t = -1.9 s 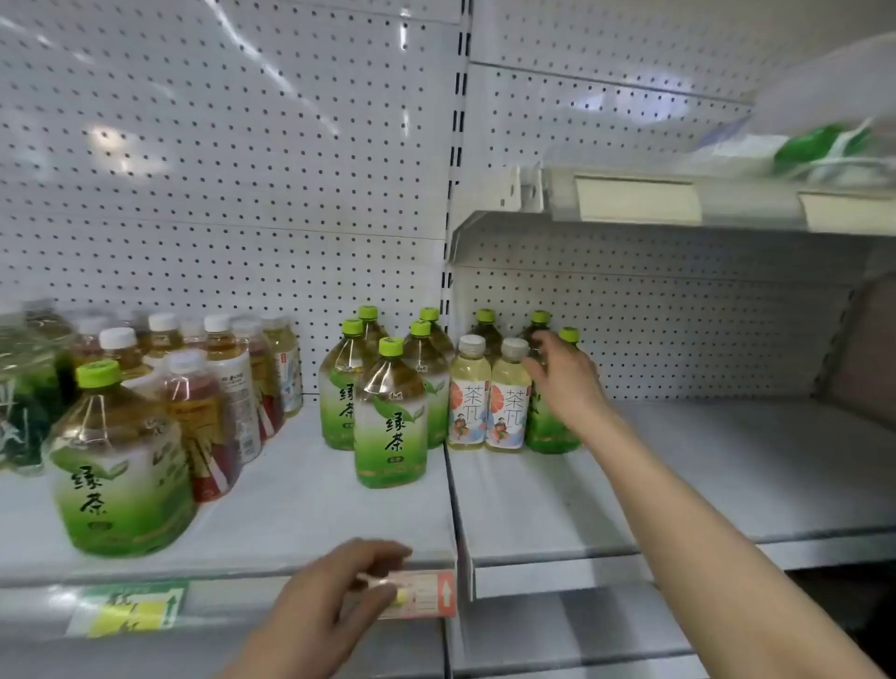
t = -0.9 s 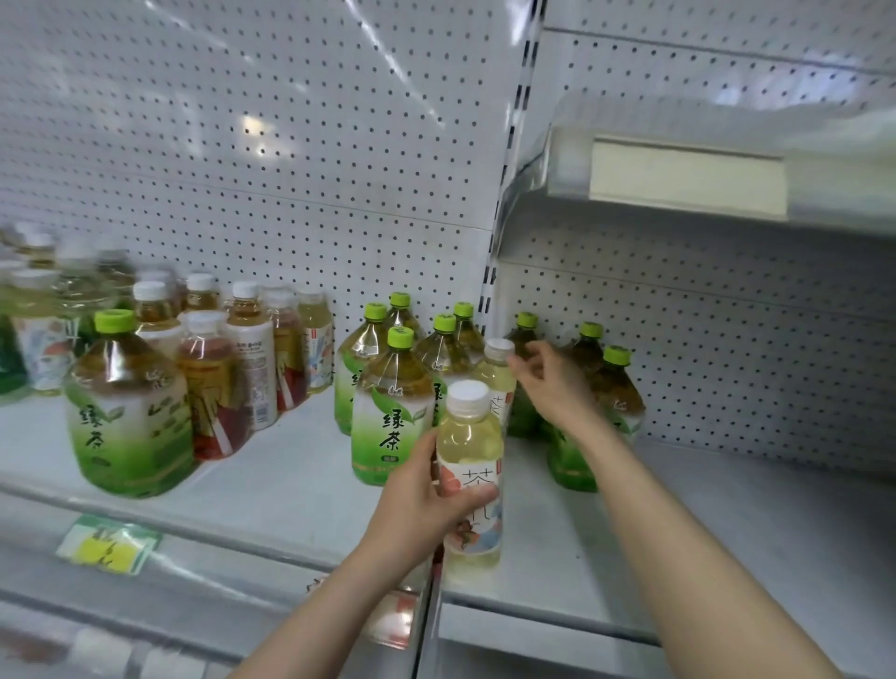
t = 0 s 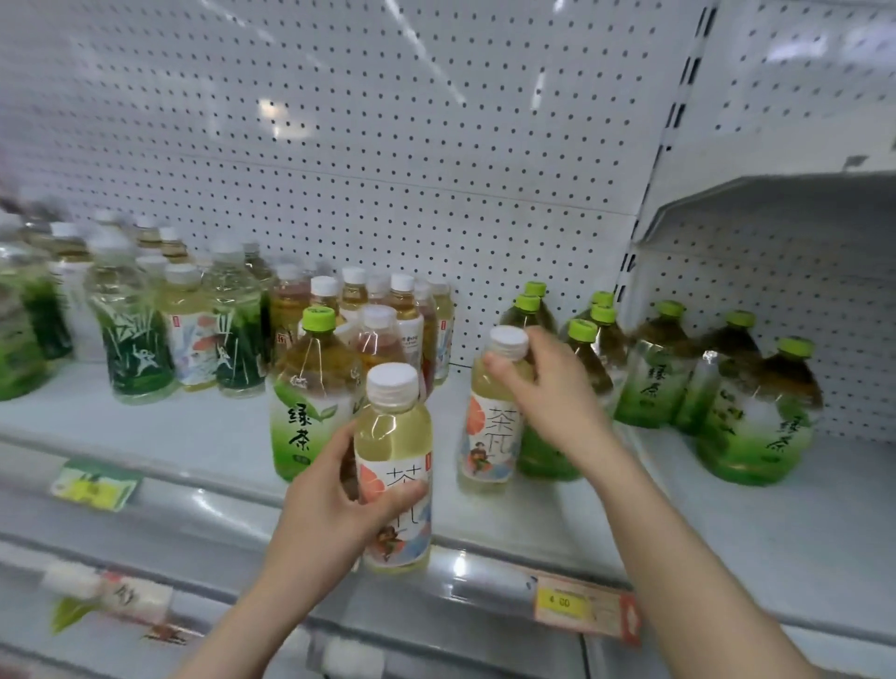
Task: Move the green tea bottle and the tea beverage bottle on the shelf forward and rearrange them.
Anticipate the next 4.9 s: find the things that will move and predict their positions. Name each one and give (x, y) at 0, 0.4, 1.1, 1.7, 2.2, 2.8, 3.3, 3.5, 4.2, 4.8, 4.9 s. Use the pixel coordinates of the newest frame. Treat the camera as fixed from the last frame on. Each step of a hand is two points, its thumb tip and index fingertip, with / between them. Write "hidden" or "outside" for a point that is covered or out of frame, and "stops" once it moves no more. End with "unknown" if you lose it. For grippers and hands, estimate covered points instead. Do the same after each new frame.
small yellow tea bottle with grapefruit label: (393, 472) (387, 480) (479, 454) (482, 456) (475, 453) (429, 450) (460, 435) (465, 410) (443, 366) (462, 364) (462, 364)
small yellow tea bottle with grapefruit label: (494, 410) (445, 368) (459, 357) (459, 357) (459, 357) (448, 349) (464, 311) stops
large green tea bottle: (567, 406) (567, 406) (602, 419) (671, 404) (655, 390) (662, 380) stops
large green tea bottle: (315, 402) (315, 402) (315, 402) (315, 402) (315, 402) (315, 402) (315, 402) (315, 402) (327, 407) (571, 437) (630, 440)
left hand: (424, 492)/(390, 430) (401, 505)/(375, 430) (514, 474)/(492, 418) (519, 476)/(497, 414) (508, 470)/(485, 415) (459, 462)/(430, 409) (489, 443)/(460, 396) (460, 425)/(426, 358) (365, 427)/(293, 347) (543, 434)/(514, 386) (571, 419)/(548, 377)
right hand: (484, 354)/(499, 350) (440, 322)/(466, 322) (572, 406)/(643, 351) (639, 358)/(722, 359) (631, 364)/(697, 334) (433, 352)/(451, 290) (435, 375)/(436, 358) (441, 369)/(448, 349) (414, 325)/(433, 292) (572, 375)/(575, 374) (635, 380)/(634, 375)

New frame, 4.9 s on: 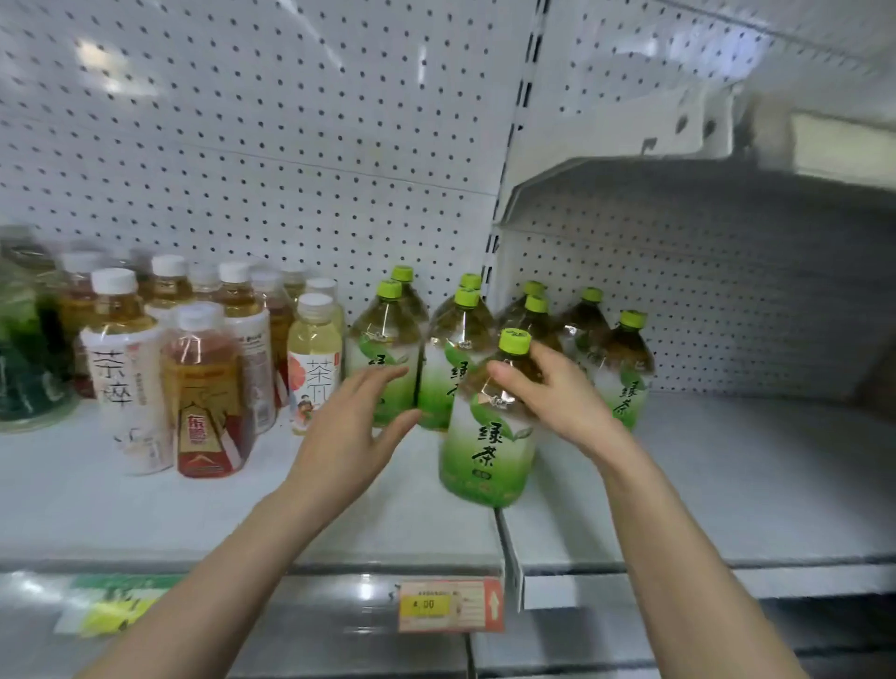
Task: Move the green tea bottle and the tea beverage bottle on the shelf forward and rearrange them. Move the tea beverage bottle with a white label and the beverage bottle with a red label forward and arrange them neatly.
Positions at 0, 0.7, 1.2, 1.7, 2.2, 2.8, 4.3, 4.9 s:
large green tea bottle: (493, 423) (543, 400) (544, 402) (531, 398) (545, 399) (559, 401) stops
large green tea bottle: (620, 371) (620, 371) (604, 380) (607, 358) stops
white-label tea bottle: (129, 375) (129, 375) (129, 375) (129, 375) (129, 375) (132, 376) outside outside
amber drink bottle with red label: (207, 392) (207, 392) (207, 392) (207, 392) (207, 392) (192, 395) outside outside
left hand: (425, 414)/(404, 369) (448, 400)/(442, 333) (453, 401)/(450, 326) (452, 392)/(450, 313) (350, 410)/(358, 363) (138, 381)/(103, 308) outside outside
right hand: (488, 365)/(490, 360) (532, 358)/(566, 326) (603, 341)/(625, 338) (513, 377)/(573, 335) (522, 360)/(580, 334) (142, 331)/(212, 289) outside outside

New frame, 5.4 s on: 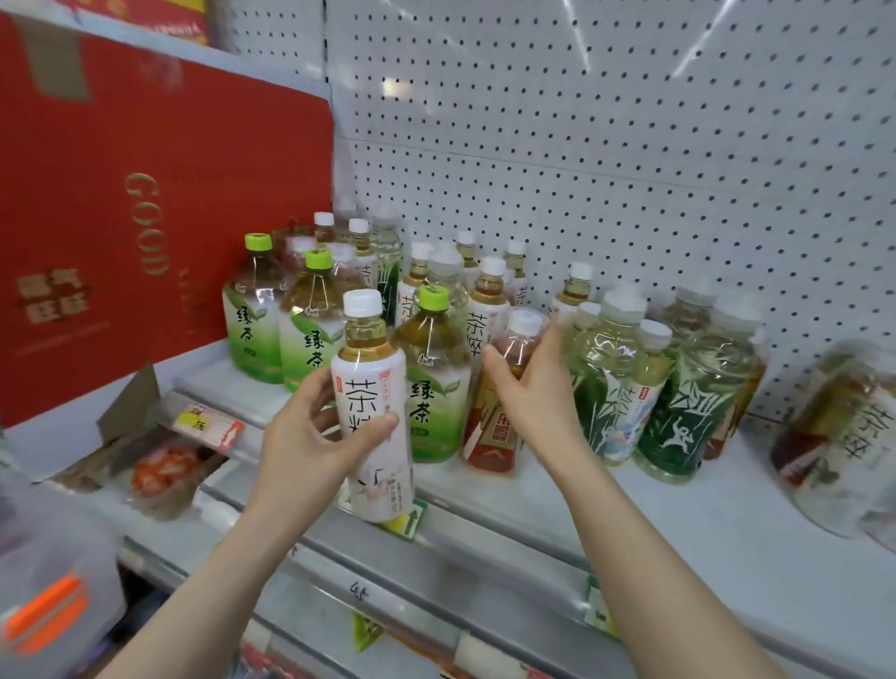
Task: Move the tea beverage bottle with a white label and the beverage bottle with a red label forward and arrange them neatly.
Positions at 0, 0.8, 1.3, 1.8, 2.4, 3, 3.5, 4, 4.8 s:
white-label tea bottle: (372, 409) (334, 394) (375, 359) (403, 363) hidden hidden hidden hidden hidden
amber drink bottle with red label: (504, 392) (501, 371) stops
large green tea bottle: (431, 378) (422, 377) (511, 417) (627, 479) outside outside outside outside outside
white-label tea bottle: (857, 455) (857, 455) (857, 455) (857, 455) (857, 455) (857, 455) (857, 455) outside outside
left hand: (389, 425)/(359, 367) (352, 408)/(337, 356) (397, 376)/(377, 323) (426, 392)/(402, 328) (867, 508)/(867, 427) outside outside outside outside
right hand: (483, 348)/(519, 326) (396, 299)/(440, 295) (573, 316)/(566, 336) (716, 377)/(701, 396) outside outside outside outside outside

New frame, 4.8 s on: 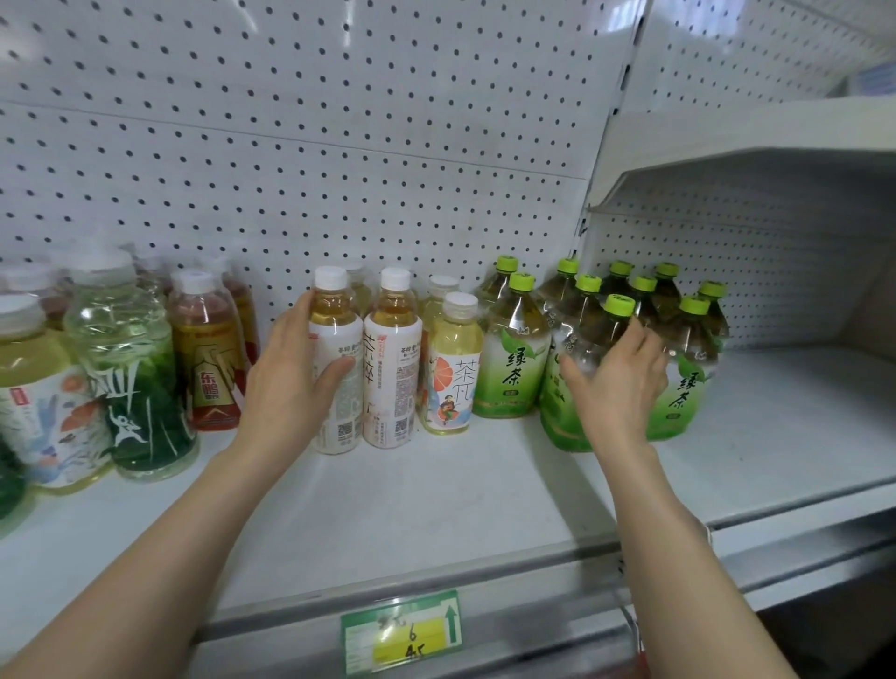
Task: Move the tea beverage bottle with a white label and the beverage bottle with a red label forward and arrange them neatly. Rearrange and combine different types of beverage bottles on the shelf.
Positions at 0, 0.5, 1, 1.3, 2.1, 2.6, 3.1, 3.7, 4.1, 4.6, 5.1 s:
small yellow tea bottle with grapefruit label: (451, 367) (451, 367) (451, 367) (451, 367) (451, 367) (451, 367) (451, 367) (438, 374) (366, 362) (379, 352) (364, 351)
white-label tea bottle: (333, 363) (281, 387) (110, 432) (52, 442) outside stops
white-label tea bottle: (392, 361) (388, 362) (253, 416) (218, 423) (112, 491) (108, 489) (102, 484) (99, 485) (96, 485) (104, 482) (93, 489)
amber drink bottle with red label: hidden (286, 333) (286, 333) (268, 356) (209, 407) (193, 401) stops
amber drink bottle with red label: hidden hidden (359, 349) (359, 349) (359, 349) (370, 353) (271, 381) (283, 374) stops
left hand: (351, 355)/(312, 287) (298, 375)/(260, 304) (138, 422)/(52, 343) (84, 430)/outside (148, 481)/(68, 368) (134, 474)/(26, 393) (132, 475)/(41, 391) (135, 478)/(23, 389) (130, 477)/(16, 387) (140, 472)/(22, 383) (134, 482)/(13, 385)
right hand: (564, 357)/(637, 325) (387, 304)/(437, 259) (210, 353)/(241, 343) (271, 265)/(281, 277) (202, 327)/(242, 299) (370, 287)/(397, 270) (260, 300)/(279, 276) (430, 333)/(466, 294) (351, 326)/(388, 289) (367, 323)/(402, 284) (360, 329)/(361, 279)

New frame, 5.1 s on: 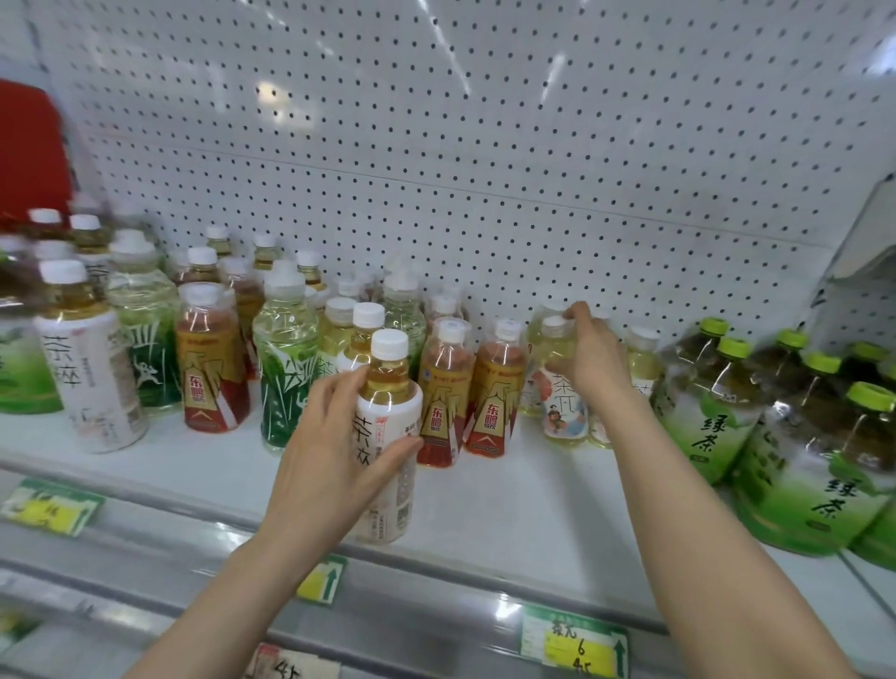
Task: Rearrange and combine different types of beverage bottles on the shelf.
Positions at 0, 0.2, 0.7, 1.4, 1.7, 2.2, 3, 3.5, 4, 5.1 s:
small yellow tea bottle with grapefruit label: (637, 375) (637, 375) (637, 375) (587, 388) (590, 387) stops
white-label tea bottle: (361, 343) (361, 343) (361, 343) (361, 343) (361, 343) (345, 397) (390, 383) stops
white-label tea bottle: (385, 437) (391, 436) (388, 435) (393, 432) (395, 431) (221, 397) (229, 381) (168, 376) (169, 377) (155, 378)
small yellow tea bottle with grapefruit label: hidden hidden hidden hidden hidden hidden (245, 292) (263, 320) (278, 343) (225, 400)
left hand: (419, 439)/(368, 358) (423, 437)/(376, 359) (423, 441)/(372, 362) (426, 436)/(377, 361) (428, 431)/(378, 355) (219, 389)/(186, 324) (229, 370)/(195, 304) (170, 367)/(123, 300) (166, 371)/(121, 300) (192, 389)/(187, 321)
right hand: (558, 364)/(568, 320) (560, 367)/(593, 322) (544, 350)/(574, 315) (581, 352)/(616, 327) (555, 340)/(578, 310) (326, 372)/(383, 323) (289, 309)/(338, 259) (204, 295)/(251, 290) (282, 287)/(300, 278) (203, 339)/(254, 331)

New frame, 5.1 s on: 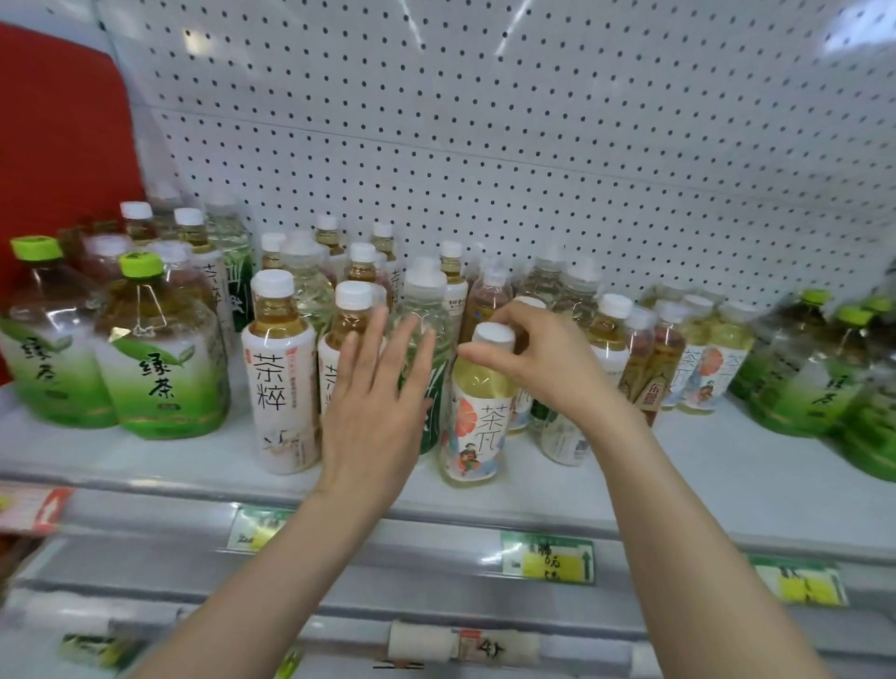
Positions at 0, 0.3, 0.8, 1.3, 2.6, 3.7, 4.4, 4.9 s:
white-label tea bottle: (591, 381) (591, 381) (591, 381) (591, 381) (591, 381) (591, 381) (566, 393) (486, 394)
small yellow tea bottle with grapefruit label: (479, 406) (482, 412) (426, 445) (419, 445) (667, 422) (702, 377) stops
small yellow tea bottle with grapefruit label: (524, 364) (524, 364) (508, 369) (497, 394) (710, 378) (755, 382) (789, 366) (789, 366)
clear sports drink bottle with dark green label: (574, 315) (574, 315) (574, 315) (574, 315) (574, 315) (574, 315) (574, 315) (619, 388)
left hand: (409, 397)/(415, 328) (491, 446)/(449, 361) (448, 463)/(426, 429) (447, 464)/(424, 418) (723, 438)/(677, 401) (664, 343)/(675, 311) (603, 355)/(562, 314) (524, 358)/(468, 316)
right hand: (459, 347)/(483, 333) (472, 351)/(486, 342) (507, 315)/(520, 288) (467, 375)/(514, 345) (701, 349)/(733, 333) (738, 361)/(755, 331) (603, 273)/(602, 242) (639, 319)/(625, 293)

